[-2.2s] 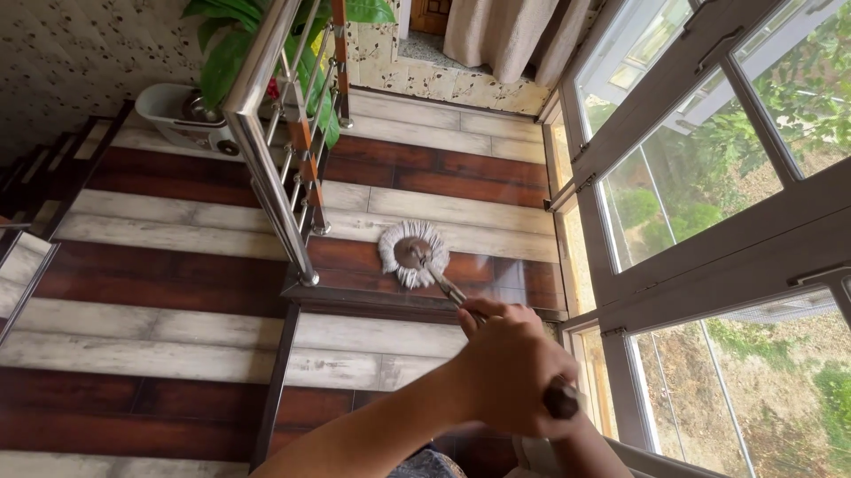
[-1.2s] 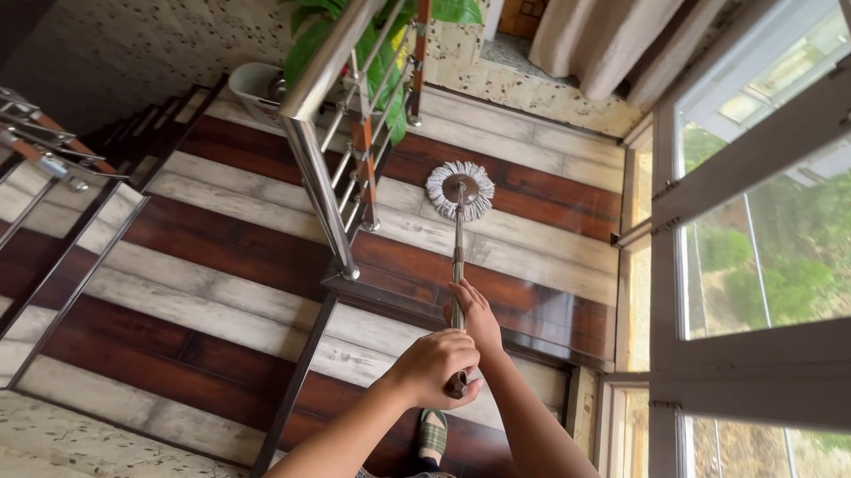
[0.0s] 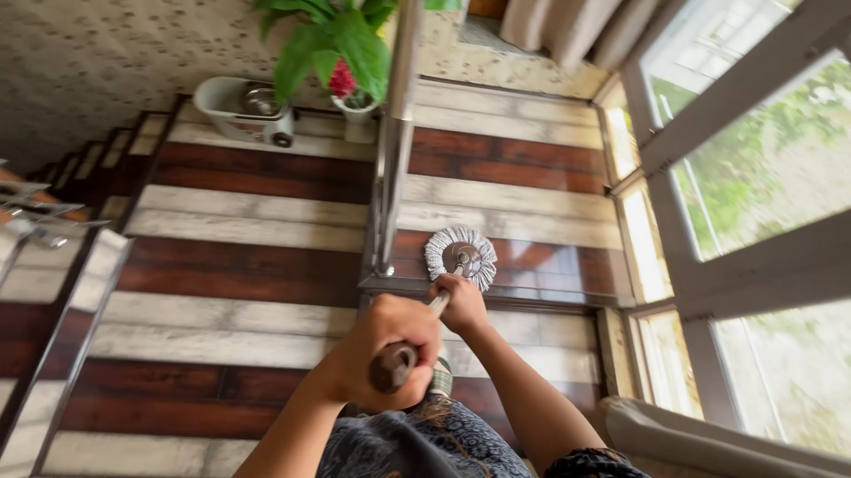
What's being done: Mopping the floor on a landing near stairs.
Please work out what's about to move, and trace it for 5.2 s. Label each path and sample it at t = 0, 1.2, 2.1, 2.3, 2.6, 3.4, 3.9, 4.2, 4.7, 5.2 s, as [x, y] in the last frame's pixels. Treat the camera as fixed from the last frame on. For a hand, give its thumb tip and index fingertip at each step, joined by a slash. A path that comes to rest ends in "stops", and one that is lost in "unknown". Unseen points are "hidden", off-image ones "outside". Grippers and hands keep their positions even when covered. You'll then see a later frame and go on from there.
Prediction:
spin mop with metal handle: [460, 258] [613, 209] [472, 211] [535, 209] [632, 210] [622, 215] [453, 239] [493, 255] [661, 255] [697, 257]
left hand: [419, 377]/[411, 369] [545, 296]/[548, 291] [329, 295]/[336, 296] [388, 275]/[398, 272] [518, 254]/[525, 255] [541, 251]/[543, 249] [300, 282]/[314, 287] [310, 275]/[325, 276] [535, 253]/[542, 259] [579, 264]/[582, 266]
right hand: [432, 295]/[436, 293] [534, 255]/[539, 257] [395, 267]/[398, 257] [444, 266]/[450, 251] [539, 267]/[545, 254] [534, 244]/[540, 246] [380, 271]/[385, 261] [406, 276]/[412, 266] [561, 280]/[564, 269] [579, 288]/[589, 280]

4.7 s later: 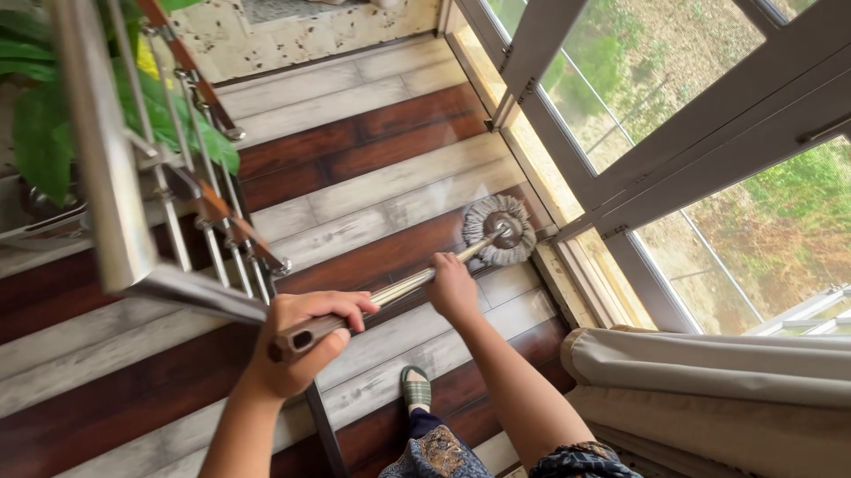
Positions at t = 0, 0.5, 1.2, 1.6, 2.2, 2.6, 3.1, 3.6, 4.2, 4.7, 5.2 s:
spin mop with metal handle: [500, 230] [542, 205] [341, 360] [339, 365] [577, 231] [590, 239] [444, 332] [371, 353] [458, 389] [364, 397] [440, 451]
left hand: [338, 336]/[354, 332] [406, 305]/[414, 300] outside outside [472, 321]/[478, 321] [492, 341]/[499, 337] outside [548, 446]/[541, 464] outside [609, 422]/[597, 433] outside
right hand: [432, 279]/[431, 266] [461, 268]/[466, 256] [268, 379]/[271, 361] [263, 392]/[266, 376] [497, 281]/[496, 268] [484, 285]/[484, 273] [358, 384]/[349, 367] [374, 382]/[369, 386] [452, 405]/[444, 408] [407, 385]/[399, 393] [431, 459]/[421, 466]

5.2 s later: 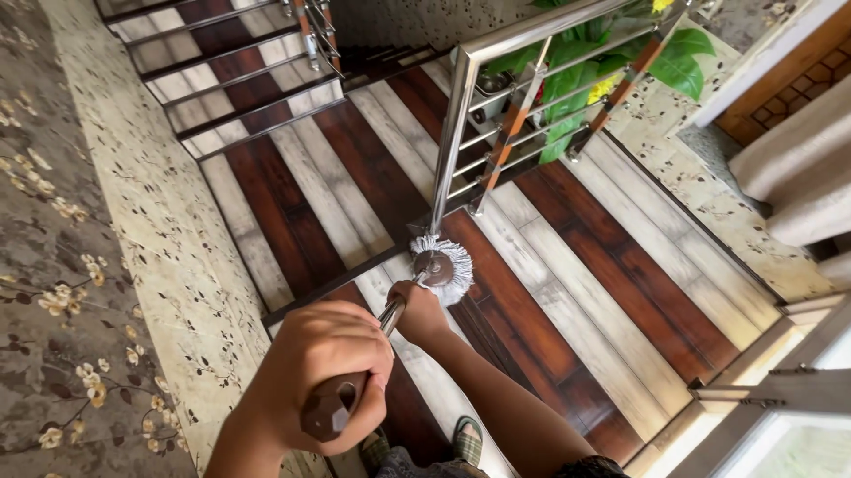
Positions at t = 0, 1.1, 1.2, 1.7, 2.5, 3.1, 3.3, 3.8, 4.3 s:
spin mop with metal handle: [433, 270] [410, 178] [419, 170] [430, 123] [384, 76] [493, 69] [518, 56] [492, 64] [469, 75]
left hand: [376, 386]/[363, 387] [282, 251]/[285, 256] [267, 230]/[273, 233] [285, 148]/[290, 151] [243, 65]/[248, 59] [365, 90]/[367, 91] [399, 88]/[399, 89] [360, 76]/[357, 80] [334, 53]/[332, 53]
right hand: [398, 305]/[392, 299] [372, 226]/[373, 219] [369, 222]/[373, 214] [383, 179]/[387, 174] [374, 134]/[376, 129] [454, 145]/[457, 132] [479, 141]/[480, 131] [446, 137]/[455, 129] [424, 144]/[429, 132]

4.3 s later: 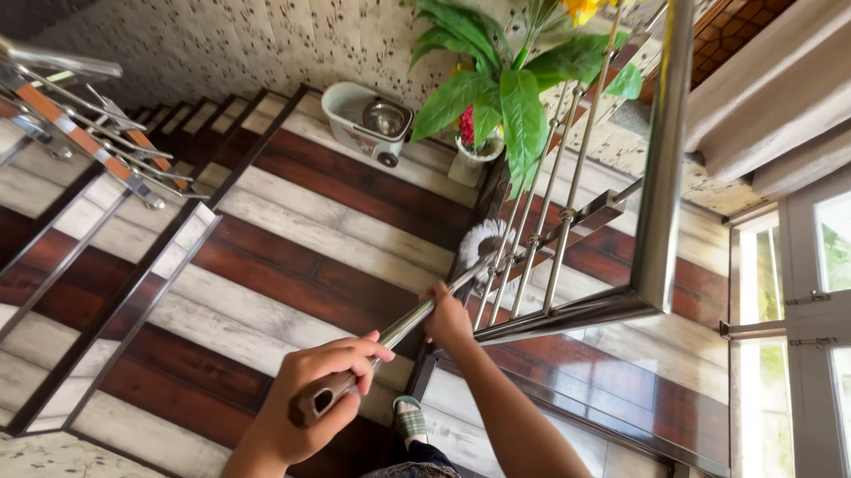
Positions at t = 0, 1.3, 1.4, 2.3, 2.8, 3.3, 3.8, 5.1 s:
spin mop with metal handle: [491, 250] [500, 164] [504, 159] [452, 335] [499, 426] outside outside outside
left hand: [357, 390]/[358, 395] [480, 321]/[479, 315] [468, 311]/[471, 309] outside outside outside outside outside
right hand: [432, 317]/[427, 298] [473, 234]/[477, 231] [470, 234]/[473, 231] [390, 348]/[397, 348] [407, 404]/[416, 396] outside outside outside

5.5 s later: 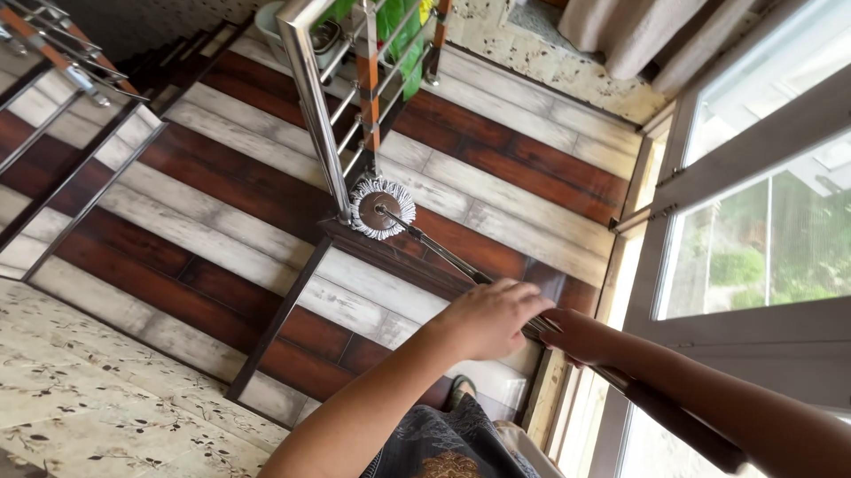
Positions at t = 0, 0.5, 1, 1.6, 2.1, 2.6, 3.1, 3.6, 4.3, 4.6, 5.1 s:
spin mop with metal handle: [380, 210] [399, 206] [413, 213] [405, 227] [402, 216] [413, 247] [429, 128] [464, 57] [406, 102] [406, 42] outside
left hand: [523, 339]/[556, 299] [529, 321]/[534, 309] [535, 330]/[533, 314] [535, 326]/[534, 321] [543, 393]/[565, 348] [457, 384]/[429, 387] [482, 271]/[466, 267] [485, 209]/[484, 162] [406, 156]/[424, 145] [436, 164]/[455, 171] [451, 94]/[463, 80]
right hand: [538, 337]/[531, 324] [526, 337]/[519, 319] [548, 321]/[537, 301] [537, 338]/[526, 318] [444, 277]/[450, 281] [411, 278]/[409, 290] [439, 211]/[442, 218] [459, 146]/[462, 149] [424, 172]/[413, 171] [389, 121]/[409, 104] [446, 99]/[442, 98]

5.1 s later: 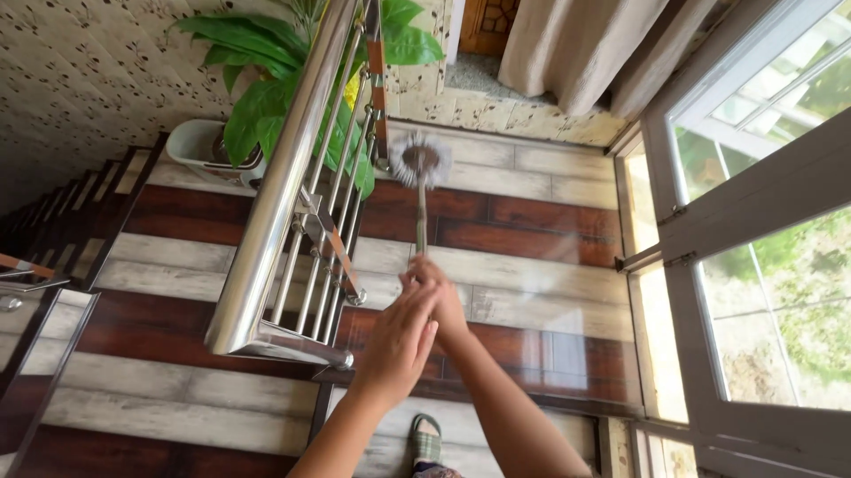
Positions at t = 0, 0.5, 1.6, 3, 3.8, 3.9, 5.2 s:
spin mop with metal handle: [420, 161] [406, 223] [474, 180] [540, 198] [486, 440] [501, 421] outside
left hand: [432, 323]/[440, 299] [439, 372]/[445, 335] [467, 395]/[473, 355] [492, 391]/[502, 367] outside outside outside
right hand: [411, 281]/[406, 280] [401, 317]/[406, 306] [445, 327]/[455, 315] [481, 324]/[494, 308] [421, 460]/[445, 447] [432, 445]/[452, 434] outside

